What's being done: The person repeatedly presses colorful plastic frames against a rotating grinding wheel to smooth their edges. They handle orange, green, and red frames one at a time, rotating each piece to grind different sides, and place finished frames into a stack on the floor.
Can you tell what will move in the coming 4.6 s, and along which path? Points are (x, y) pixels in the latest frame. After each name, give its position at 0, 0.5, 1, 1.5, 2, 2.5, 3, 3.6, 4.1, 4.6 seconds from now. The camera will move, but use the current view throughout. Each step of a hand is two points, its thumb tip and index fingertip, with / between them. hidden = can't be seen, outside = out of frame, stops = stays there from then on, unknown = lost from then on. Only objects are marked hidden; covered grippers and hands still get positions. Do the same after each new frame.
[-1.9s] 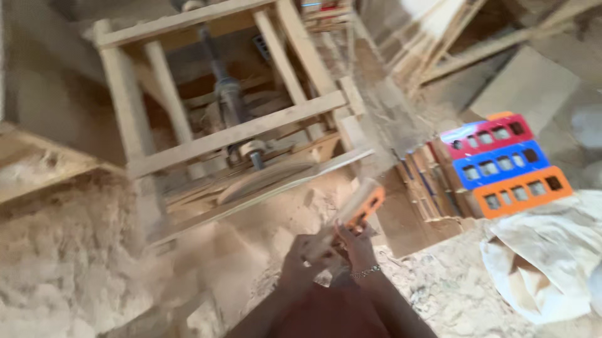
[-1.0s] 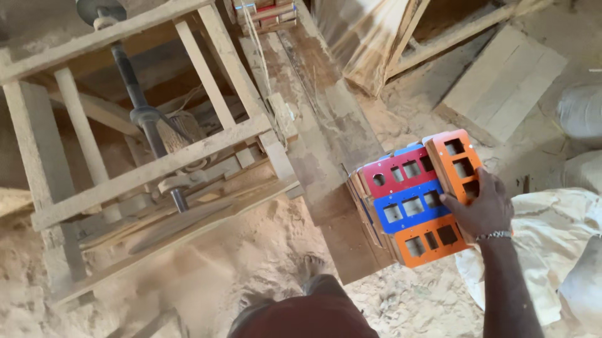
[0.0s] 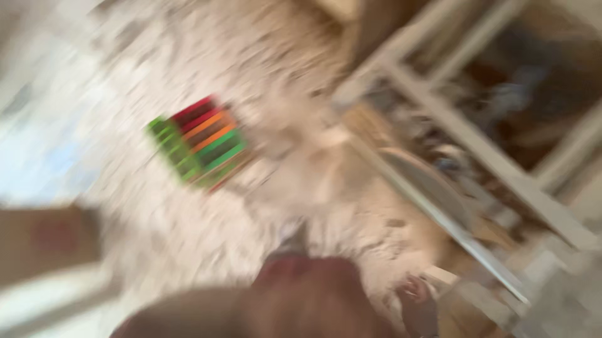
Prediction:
lime green frame with cutouts: (175, 149) (179, 155) (185, 151) (328, 185) (373, 244) (381, 167) (387, 183) (440, 226) (471, 294) (375, 234)
left hand: (345, 324)/(372, 311) (205, 201)/(190, 178) (202, 183)/(205, 171) (351, 244)/(350, 227) (347, 223)/(348, 220) (363, 153)/(366, 153) (369, 171)/(371, 173) (417, 213)/(419, 213) (387, 259)/(373, 219) (381, 213)/(380, 213)

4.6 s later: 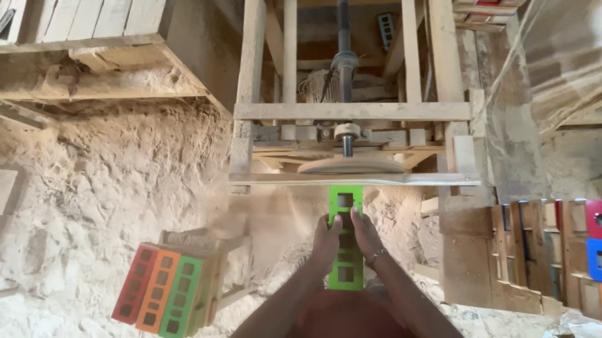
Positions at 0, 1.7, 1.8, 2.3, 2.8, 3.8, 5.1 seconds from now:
lime green frame with cutouts: (346, 237) (349, 221) (344, 213) (312, 188) (370, 189) (365, 241) (382, 224)
left hand: (337, 216)/(338, 215) (322, 228)/(322, 219) (315, 219)/(314, 209) (288, 191)/(292, 186) (346, 194)/(343, 189) (358, 225)/(362, 220) (372, 202)/(372, 208)
right hand: (354, 206)/(346, 215) (387, 220)/(391, 217) (388, 210)/(381, 219) (357, 182)/(347, 201) (421, 183)/(405, 204) (373, 212)/(373, 213) (370, 227)/(379, 204)

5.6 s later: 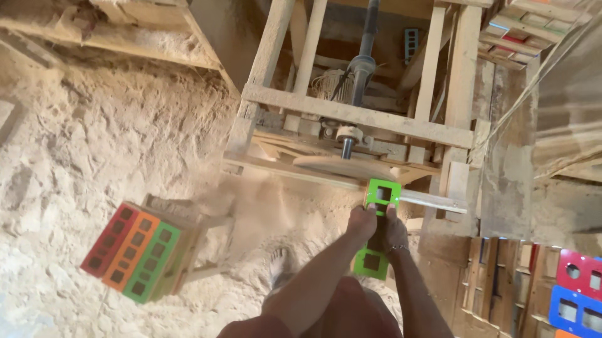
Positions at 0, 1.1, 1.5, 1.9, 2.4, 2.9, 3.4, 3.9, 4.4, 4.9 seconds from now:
lime green frame with cutouts: (377, 229) (357, 201) (343, 215) (354, 207) (333, 217) (322, 239) (315, 222) (310, 209) (301, 220) (320, 238)
left hand: (373, 205)/(372, 211) (332, 190)/(340, 190) (330, 191)/(335, 194) (335, 189)/(338, 188) (326, 191)/(329, 193) (316, 238)/(316, 209) (284, 236)/(291, 238) (284, 216)/(290, 222) (266, 228)/(264, 216) (283, 257)/(285, 244)
right hand: (376, 218)/(387, 215) (397, 207)/(386, 213) (375, 237)/(360, 238) (389, 218)/(375, 222) (353, 246)/(337, 248) (330, 241)/(340, 218) (342, 194)/(335, 197) (341, 184)/(342, 197) (340, 219)/(337, 207) (356, 231)/(354, 219)

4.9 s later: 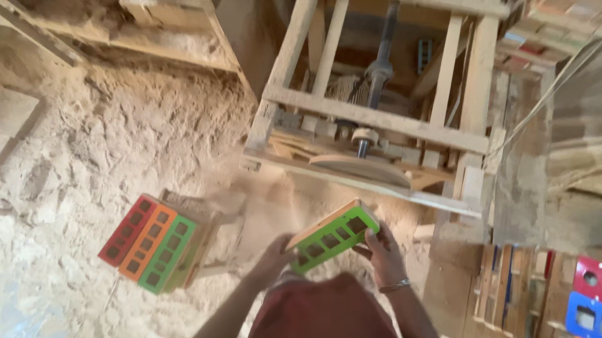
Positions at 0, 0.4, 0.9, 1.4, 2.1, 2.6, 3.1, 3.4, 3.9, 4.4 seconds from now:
lime green frame with cutouts: (332, 238) (329, 213) (311, 191) (327, 245) (365, 212) (337, 222) (364, 208) (342, 222) (338, 237) (333, 219)
left hand: (295, 255)/(296, 242) (302, 229)/(309, 230) (286, 188)/(281, 192) (291, 238)/(292, 209) (341, 197)/(348, 197) (331, 190)/(337, 196) (346, 191)/(349, 189) (338, 194)/(342, 194) (331, 230)/(326, 202) (304, 235)/(313, 240)
right hand: (369, 231)/(367, 219) (353, 186)/(363, 196) (347, 188)/(351, 193) (353, 262)/(364, 244) (401, 217)/(394, 221) (363, 244)/(348, 246) (399, 219)/(388, 229) (365, 246)/(344, 248) (353, 223)/(359, 211) (357, 190)/(362, 201)

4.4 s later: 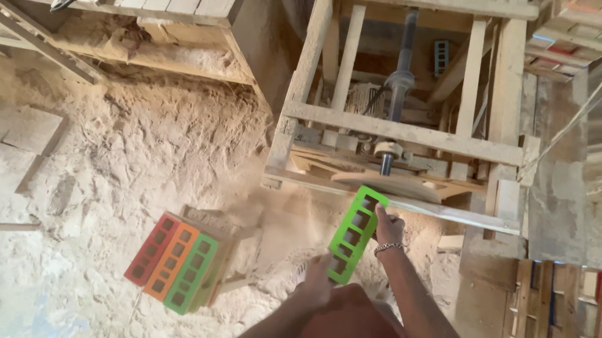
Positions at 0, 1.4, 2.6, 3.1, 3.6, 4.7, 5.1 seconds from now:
lime green frame with cutouts: (356, 235) (570, 326) hidden hidden hidden hidden hidden
green frame with cutouts: (192, 273) (192, 273) (192, 273) (184, 274) (223, 266) (375, 224) (332, 191)
left hand: (327, 252)/(336, 256) outside/(514, 307) (345, 282)/(335, 276) (215, 283)/(203, 275) (242, 267)/(241, 275) (340, 221)/(337, 222) (310, 188)/(309, 187)
right hand: (379, 204)/(385, 215) (586, 335)/(591, 311) unknown

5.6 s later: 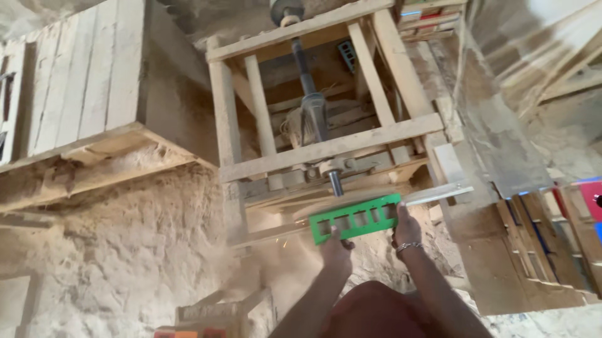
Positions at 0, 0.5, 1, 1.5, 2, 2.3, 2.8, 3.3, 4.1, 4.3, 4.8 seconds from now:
green frame with cutouts: (357, 219) (411, 208) (418, 261) (367, 284) (351, 282) (329, 261) (366, 254) (406, 243) (324, 247) (305, 234) (323, 226)
left hand: (335, 226)/(334, 226) (382, 223)/(380, 221) (372, 282)/(368, 269) (353, 306)/(320, 274) (339, 255)/(348, 248) (320, 235)/(333, 236) (358, 230)/(363, 233) (393, 218)/(394, 222) (305, 252)/(302, 243) (291, 237)/(286, 229) (305, 234)/(298, 223)
right hand: (403, 202)/(395, 226) (455, 191)/(445, 210) (464, 254)/(449, 242) (387, 281)/(391, 248) (359, 246)/(353, 258) (339, 231)/(334, 245) (365, 250)/(371, 232) (406, 218)/(404, 225) (376, 227)/(371, 247) (354, 213)/(350, 231) (366, 208)/(360, 231)

